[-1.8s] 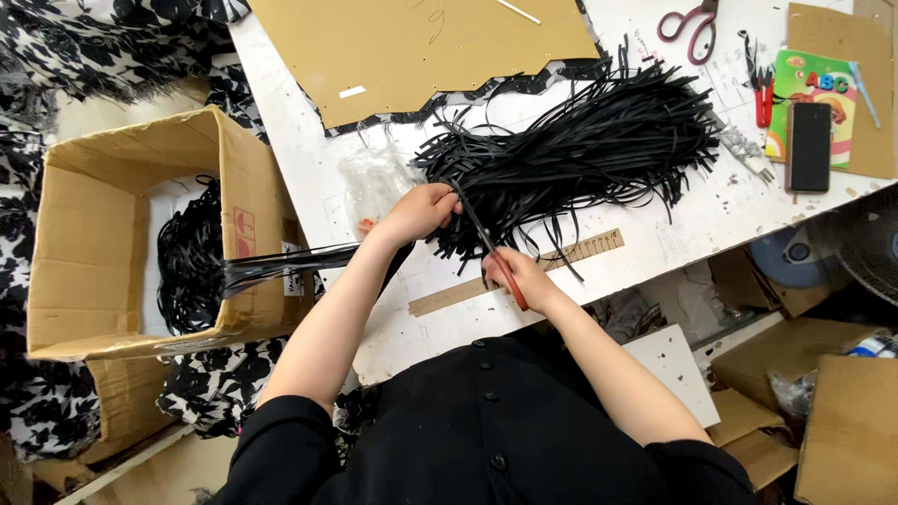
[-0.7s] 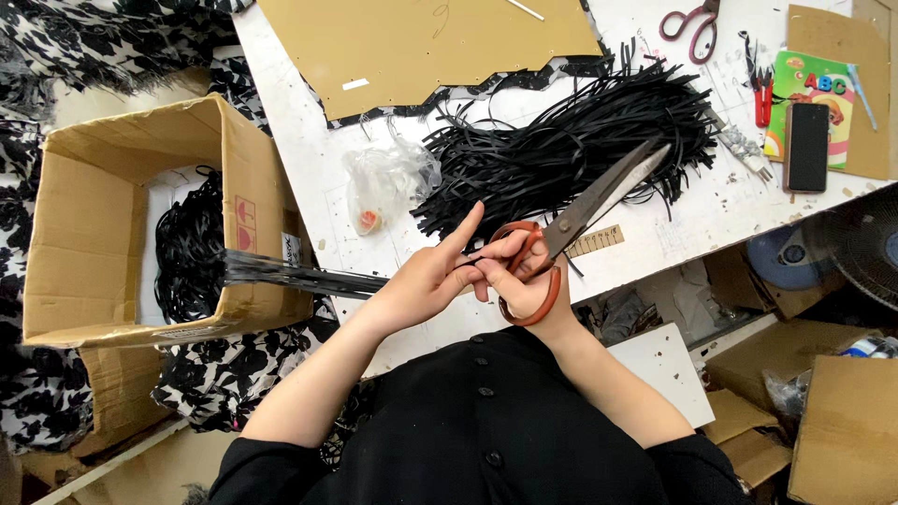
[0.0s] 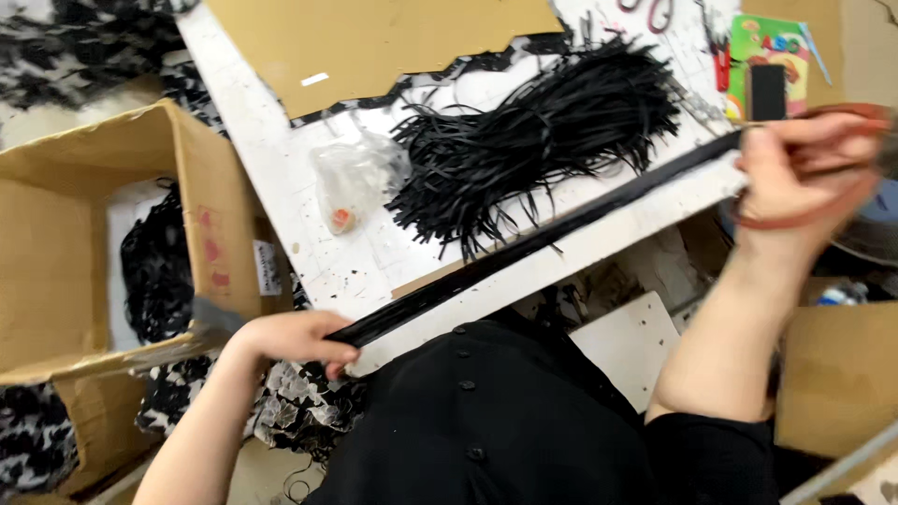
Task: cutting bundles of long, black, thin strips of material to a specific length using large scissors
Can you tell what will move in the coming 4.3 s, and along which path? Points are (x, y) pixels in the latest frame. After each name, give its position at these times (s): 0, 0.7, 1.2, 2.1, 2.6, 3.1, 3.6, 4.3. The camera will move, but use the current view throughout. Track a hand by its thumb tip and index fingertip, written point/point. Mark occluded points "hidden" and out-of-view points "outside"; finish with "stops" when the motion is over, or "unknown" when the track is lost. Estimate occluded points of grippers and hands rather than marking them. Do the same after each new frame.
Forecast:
large red-handled scissors: (849, 147) (608, 197) (611, 195) (641, 182) (771, 16) (477, 234) (484, 222) (511, 187)
long bundle of black strips: (526, 245) (461, 291) (458, 288) (462, 275) (453, 148) (298, 248) (304, 249) (317, 273)
left hand: (357, 358)/(339, 367) (341, 363)/(339, 372) (336, 352)/(338, 353) (326, 337)/(331, 340) (420, 176)/(421, 192) (435, 181)/(436, 198) (456, 194)/(457, 200) (439, 210)/(454, 195)
right hand: (764, 137)/(779, 139) (585, 218)/(594, 216) (586, 225)/(594, 218) (614, 212)/(622, 211) (739, 44)/(752, 54) (473, 253)/(470, 253) (481, 237)/(477, 227) (453, 221)/(473, 200)

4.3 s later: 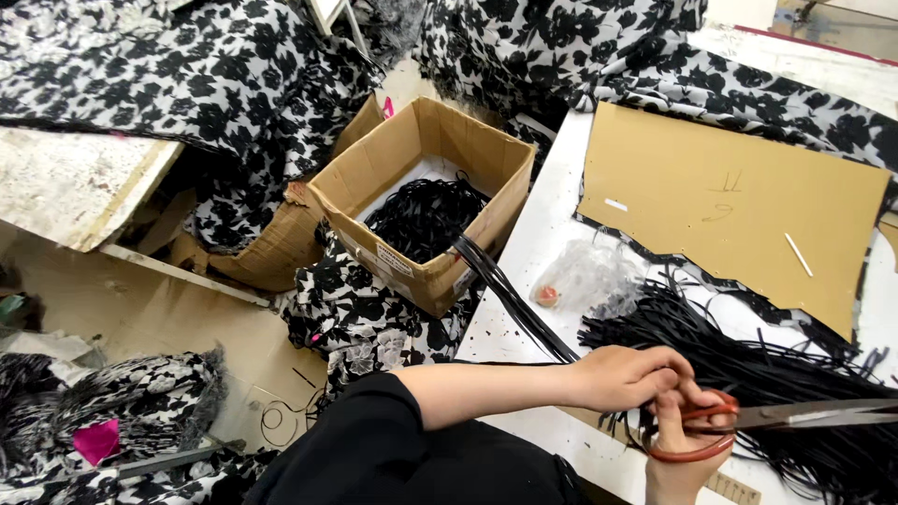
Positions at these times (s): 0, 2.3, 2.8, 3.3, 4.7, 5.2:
large red-handled scissors: (744, 418) hidden hidden (772, 404) hidden (841, 446)
long bundle of black strips: (530, 320) (551, 323) (527, 331) (550, 405) hidden (607, 397)
left hand: (674, 375)/(686, 375) (457, 276)/(474, 266) (423, 292)/(439, 281) (516, 384)/(539, 335) (445, 123)/(457, 120) (623, 437)/(637, 428)

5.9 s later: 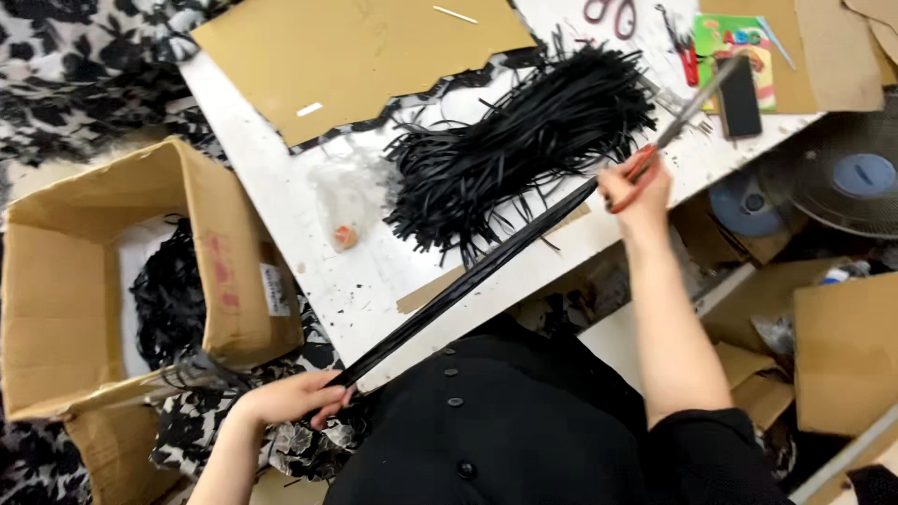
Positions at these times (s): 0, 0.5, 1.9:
large red-handled scissors: (668, 136) (601, 190) (607, 183)
long bundle of black strips: (470, 281) (458, 305) (460, 293)
left hand: (348, 389)/(342, 409) (346, 389)/(342, 400) (341, 369)/(333, 383)
right hand: (600, 173)/(623, 171) (570, 220)/(579, 220) (579, 216)/(594, 211)

